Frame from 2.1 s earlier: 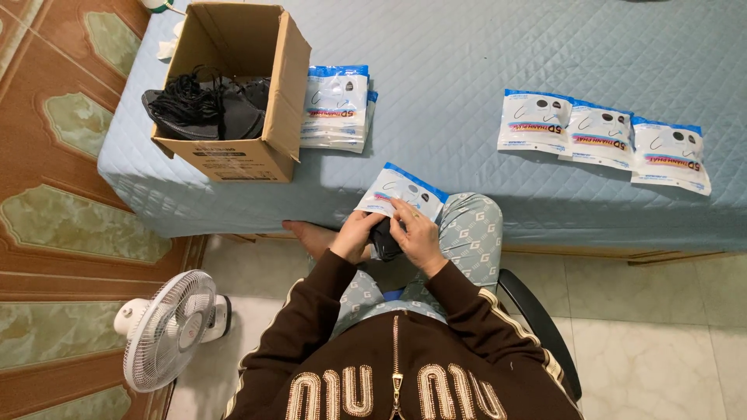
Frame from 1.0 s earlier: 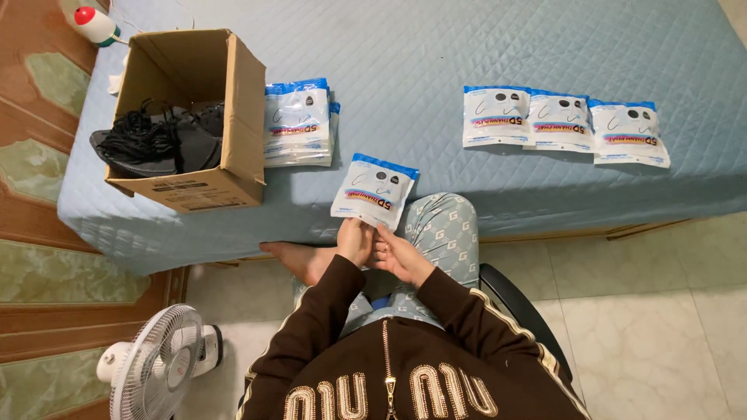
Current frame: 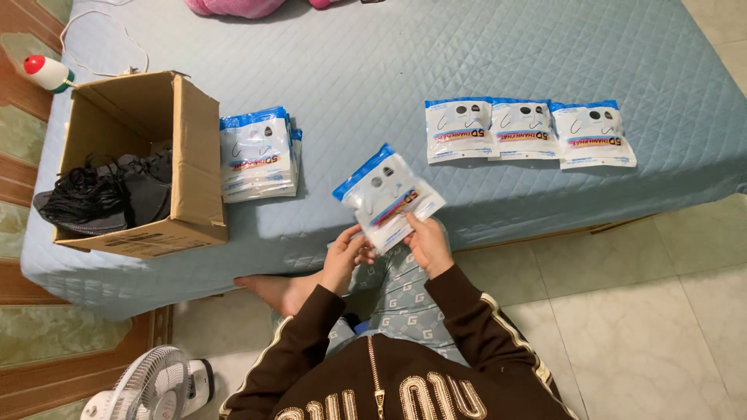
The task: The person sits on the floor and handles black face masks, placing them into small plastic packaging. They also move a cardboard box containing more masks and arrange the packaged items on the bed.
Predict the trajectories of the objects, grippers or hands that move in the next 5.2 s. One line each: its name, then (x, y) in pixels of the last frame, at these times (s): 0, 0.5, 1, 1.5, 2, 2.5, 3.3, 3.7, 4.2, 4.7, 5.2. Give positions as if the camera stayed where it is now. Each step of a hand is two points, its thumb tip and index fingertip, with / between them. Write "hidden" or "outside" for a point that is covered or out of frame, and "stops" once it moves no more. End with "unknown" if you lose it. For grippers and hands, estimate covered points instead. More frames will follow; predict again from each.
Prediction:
white and blue mask packet: (389, 198) (591, 121) (586, 144) stops
thick bundle of black masks: (84, 201) (84, 201) (84, 201) (84, 201) (84, 201) (67, 219) (305, 223) (358, 224) (352, 200) (389, 209) (384, 205)
left hand: (363, 236)/(364, 226) (334, 289)/(324, 265) (334, 291)/(314, 274) (302, 262)/(301, 250) (46, 211)/(26, 216) (62, 209)/(58, 221) (304, 204)/(287, 192) (358, 235)/(346, 207) (356, 222)/(350, 198) (385, 239)/(391, 220) (371, 217)/(351, 196)
right hand: (406, 209)/(408, 213) (593, 143)/(599, 138) (628, 169)/(615, 171) (437, 210)/(435, 199) (421, 220)/(417, 213) (409, 222)/(406, 217) (332, 260)/(367, 185) (373, 213)/(376, 193) (407, 207)/(370, 229) (396, 191)/(383, 199) (396, 187)/(377, 194)

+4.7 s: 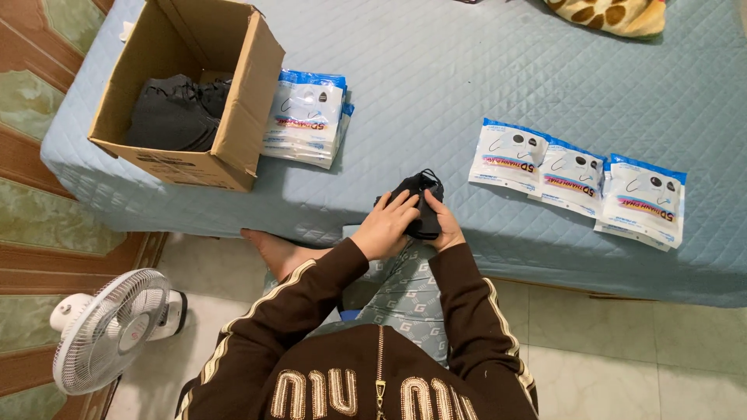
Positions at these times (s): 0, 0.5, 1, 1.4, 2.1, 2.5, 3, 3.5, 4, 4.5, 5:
thick bundle of black masks: (418, 204) (415, 199) (413, 201) (413, 202) (435, 196) (425, 198) (411, 201) (411, 200) (414, 202) (419, 198) (441, 186)
black face mask: hidden hidden hidden hidden hidden hidden hidden hidden (403, 187) (391, 184) (373, 178)
left hand: (402, 231)/(415, 216) (397, 206)/(384, 180) (396, 204)/(387, 181) (397, 211)/(388, 197) (356, 178)/(350, 168) (360, 183)/(355, 167) (371, 179)/(365, 167) (390, 197)/(384, 184) (383, 195)/(381, 196) (371, 182)/(369, 177) (354, 181)/(349, 176)
right hand: (428, 190)/(412, 192) (431, 186)/(409, 186) (427, 188)/(407, 188) (424, 190)/(406, 190) (447, 188)/(428, 185) (433, 198)/(415, 196) (414, 205)/(405, 196) (410, 207)/(405, 194) (409, 206)/(407, 193) (414, 204)/(410, 192) (437, 188)/(437, 182)

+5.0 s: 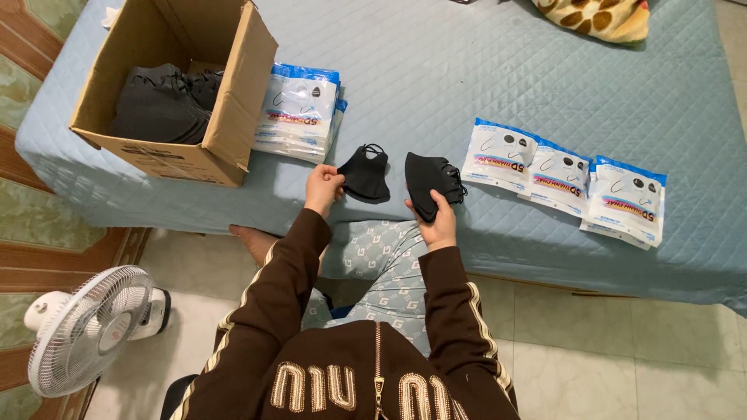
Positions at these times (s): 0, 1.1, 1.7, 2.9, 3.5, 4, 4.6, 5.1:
thick bundle of black masks: (432, 184) (411, 191) (402, 193) (404, 194) (408, 195) (422, 192) (420, 190) (408, 195)
left hand: (344, 178)/(339, 173) (369, 203)/(369, 176) (374, 200)/(373, 181) (372, 200)/(373, 181) (381, 189)/(377, 173) (357, 164)/(355, 159) (344, 177)/(344, 170) (347, 181)/(348, 168)
right hand: (428, 187)/(428, 180) (411, 196)/(410, 186) (403, 199)/(402, 188) (405, 199)/(403, 188) (403, 202)/(403, 187) (416, 193)/(417, 185) (416, 190)/(417, 184) (404, 196)/(404, 187)

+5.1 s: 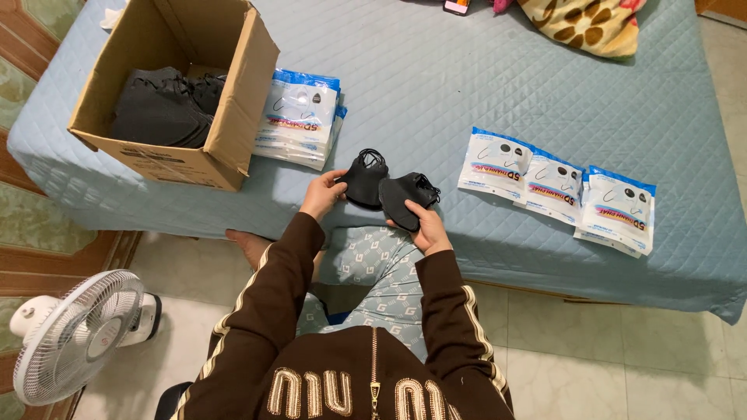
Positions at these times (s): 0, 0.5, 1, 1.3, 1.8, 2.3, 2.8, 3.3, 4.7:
left hand: (346, 185)/(347, 172) (350, 187)/(342, 170) (370, 210)/(356, 168) (370, 209)/(363, 173) (371, 209)/(365, 178) (370, 208)/(364, 178) (370, 206)/(355, 167) (345, 219)/(335, 180) (375, 200)/(372, 190)

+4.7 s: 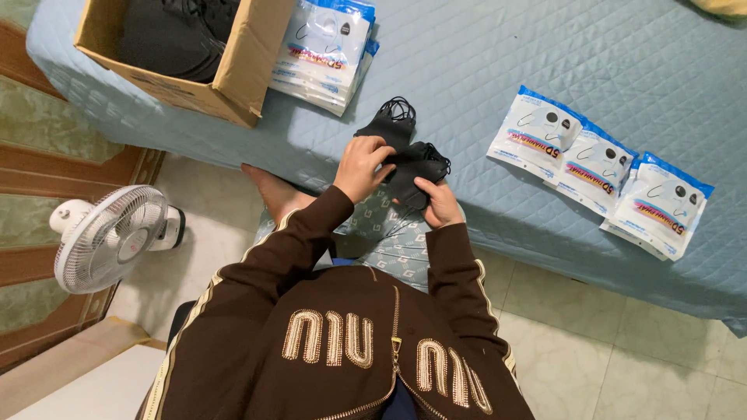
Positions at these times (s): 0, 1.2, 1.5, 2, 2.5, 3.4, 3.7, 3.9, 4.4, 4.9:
thick bundle of black masks: (416, 175) (438, 165) (436, 164) (431, 165) (433, 167) (429, 169) stops
black face mask: hidden (389, 143) (390, 143) (390, 142) (390, 143) (387, 142) (385, 141) (384, 140) (390, 128) (390, 128)
left hand: (394, 164)/(392, 153) (369, 136)/(369, 127) (369, 137)/(370, 128) (370, 135)/(370, 128) (368, 137)/(370, 129) (364, 133)/(368, 128) (363, 133)/(367, 128) (361, 130)/(364, 125) (409, 163)/(408, 140) (406, 168)/(405, 142)
right hand: (411, 181)/(416, 157) (439, 170)/(438, 162) (437, 170)/(436, 160) (433, 170)/(430, 164) (433, 171)/(433, 163) (431, 172)/(429, 161) (431, 172)/(428, 162) (425, 172)/(424, 161) (422, 173)/(425, 155) (421, 174)/(427, 154)

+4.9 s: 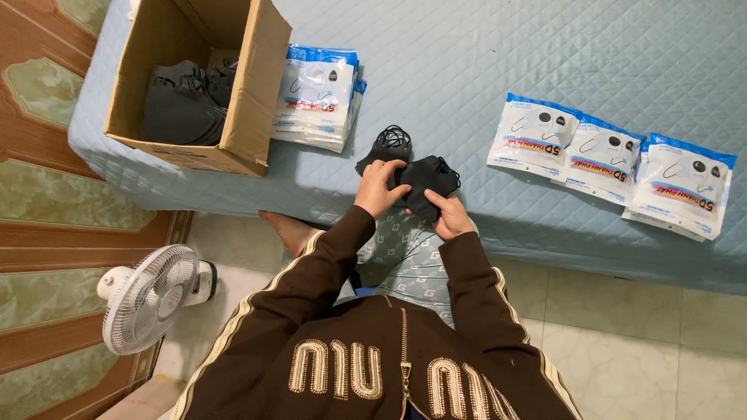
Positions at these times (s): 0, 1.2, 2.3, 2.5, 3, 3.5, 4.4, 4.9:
thick bundle of black masks: (427, 187) (444, 170) (440, 173) (440, 172) (444, 174) (440, 173) (437, 187) (457, 174)
black face mask: hidden (388, 148) (391, 164) (391, 164) (391, 164) (391, 164) (391, 164) hidden
black face mask: hidden hidden hidden hidden hidden hidden (415, 177) (398, 155)
left hand: (408, 188)/(403, 164) (372, 149)/(369, 140) (361, 175)/(350, 156) (361, 213)/(351, 190) (328, 222)/(318, 225) (324, 221)/(316, 227) (398, 166)/(395, 161) (381, 149)/(378, 147)
right hand: (422, 191)/(425, 171) (447, 180)/(445, 172) (439, 183)/(445, 175) (439, 182)/(444, 174) (442, 184)/(444, 178) (439, 183)/(442, 175) (424, 192)/(431, 171) (453, 173)/(451, 171)

